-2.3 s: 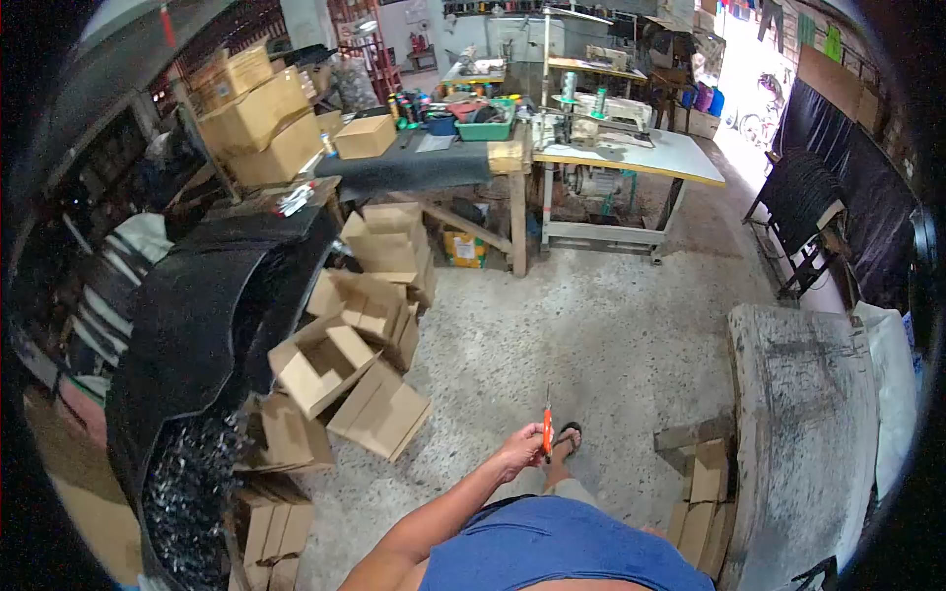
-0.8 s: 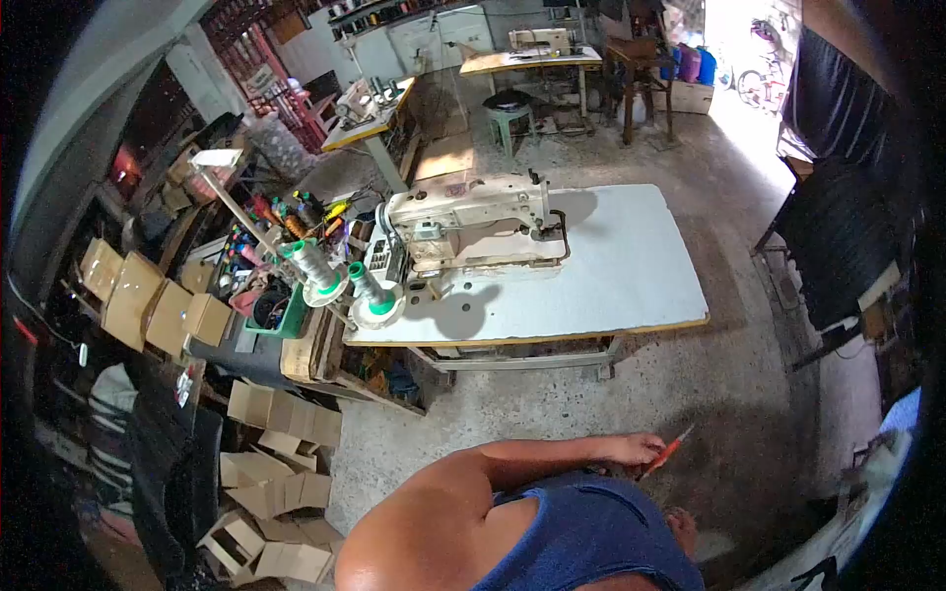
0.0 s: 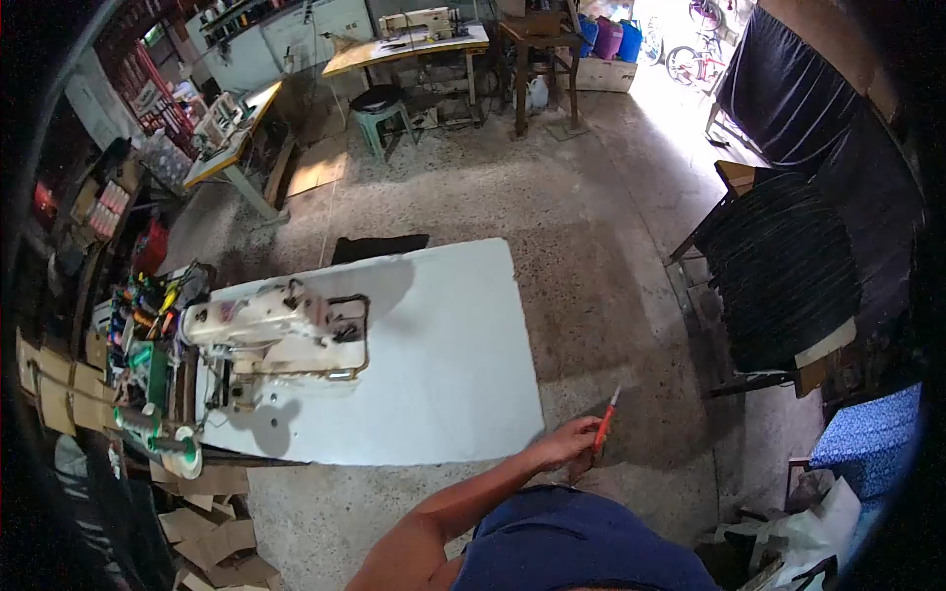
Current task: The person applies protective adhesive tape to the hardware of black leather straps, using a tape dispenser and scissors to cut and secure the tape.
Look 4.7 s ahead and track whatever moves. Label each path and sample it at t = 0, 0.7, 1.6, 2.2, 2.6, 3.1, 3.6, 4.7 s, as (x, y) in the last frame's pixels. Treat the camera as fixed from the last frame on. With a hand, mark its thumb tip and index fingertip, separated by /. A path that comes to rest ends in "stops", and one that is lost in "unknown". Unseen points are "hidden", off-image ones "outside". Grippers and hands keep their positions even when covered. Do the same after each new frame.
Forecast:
orange-handled scissors: (606, 421) (652, 242) (466, 83) (336, 103) (256, 131) (192, 165) (145, 203) (91, 266)
left hand: (604, 436)/(607, 431) (637, 274)/(637, 278) (471, 125)/(473, 128) (354, 133)/(355, 137) (278, 156)/(281, 161) (218, 183)/(219, 187) (168, 213)/(168, 214) (109, 286)/(110, 288)
right hand: (639, 533)/(634, 531) (693, 320)/(691, 321) (574, 170)/(575, 173) (432, 128)/(436, 131) (359, 151)/(364, 154) (270, 173)/(272, 174) (233, 196)/(235, 197) (181, 227)/(183, 228)

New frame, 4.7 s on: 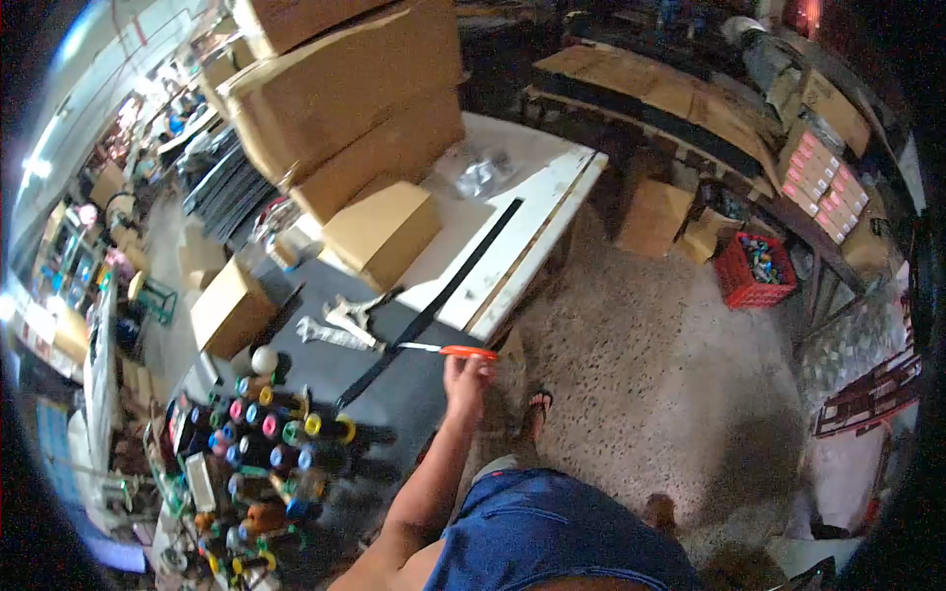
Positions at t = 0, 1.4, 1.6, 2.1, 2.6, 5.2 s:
orange-handled scissors: (452, 350) (536, 202) hidden hidden hidden hidden
left hand: (476, 353)/(471, 353) (697, 248)/(692, 250) (726, 270)/(723, 270) (826, 296)/(824, 299) (866, 377)/(865, 378) unknown
right hand: (641, 501)/(645, 496) (726, 411)/(724, 412) (758, 412)/(755, 415) (764, 444)/(755, 450) (782, 464)/(773, 468) unknown

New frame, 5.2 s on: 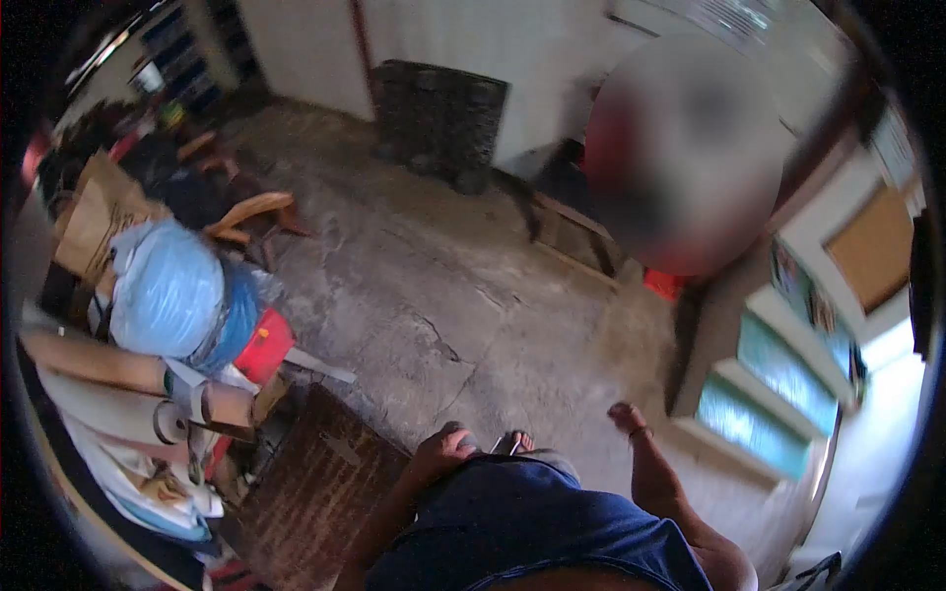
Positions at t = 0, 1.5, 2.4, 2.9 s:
left hand: (470, 451)/(464, 434) (277, 128)/(276, 134) (244, 90)/(243, 95) (233, 74)/(233, 77)
right hand: (609, 418)/(607, 416) (343, 122)/(345, 124) (285, 73)/(287, 74) (289, 82)/(293, 83)

